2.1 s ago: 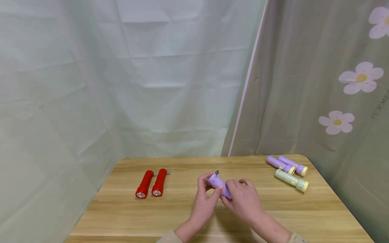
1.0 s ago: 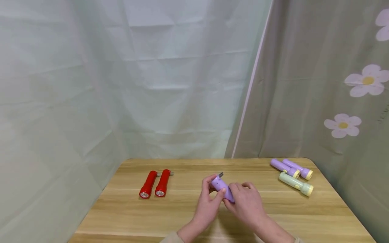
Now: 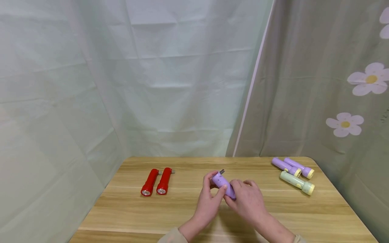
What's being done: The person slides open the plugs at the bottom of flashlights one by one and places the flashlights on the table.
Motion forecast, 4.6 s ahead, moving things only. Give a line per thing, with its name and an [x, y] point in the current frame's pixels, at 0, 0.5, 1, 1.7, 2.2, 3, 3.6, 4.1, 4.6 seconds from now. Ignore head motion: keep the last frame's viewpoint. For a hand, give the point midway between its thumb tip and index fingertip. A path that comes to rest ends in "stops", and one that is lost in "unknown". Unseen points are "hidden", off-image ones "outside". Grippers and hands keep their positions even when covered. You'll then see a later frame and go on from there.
purple flashlight: [225, 186] [224, 184] [225, 181] [222, 181] [220, 181] [195, 179] [183, 180] stops
left hand: [216, 179] [212, 176] [218, 183] [217, 183] [214, 182] [188, 176] [177, 179] [173, 180] [174, 180]
right hand: [222, 193] [222, 190] [222, 188] [220, 188] [217, 189] [227, 191] [232, 195] [235, 197] [236, 199]

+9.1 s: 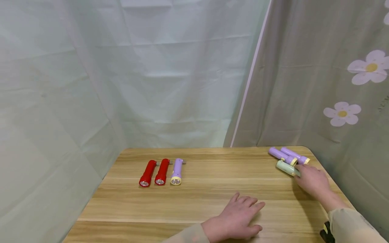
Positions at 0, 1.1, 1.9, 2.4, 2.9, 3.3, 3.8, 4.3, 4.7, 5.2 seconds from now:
pale green flashlight: [292, 171] [283, 176] [282, 176] [280, 176] [277, 172] [268, 168] [259, 170] [250, 172] [245, 173] [240, 172]
right hand: [290, 173] [280, 181] [278, 182] [276, 182] [272, 177] [262, 173] [252, 172] [245, 174] [238, 177] [234, 178]

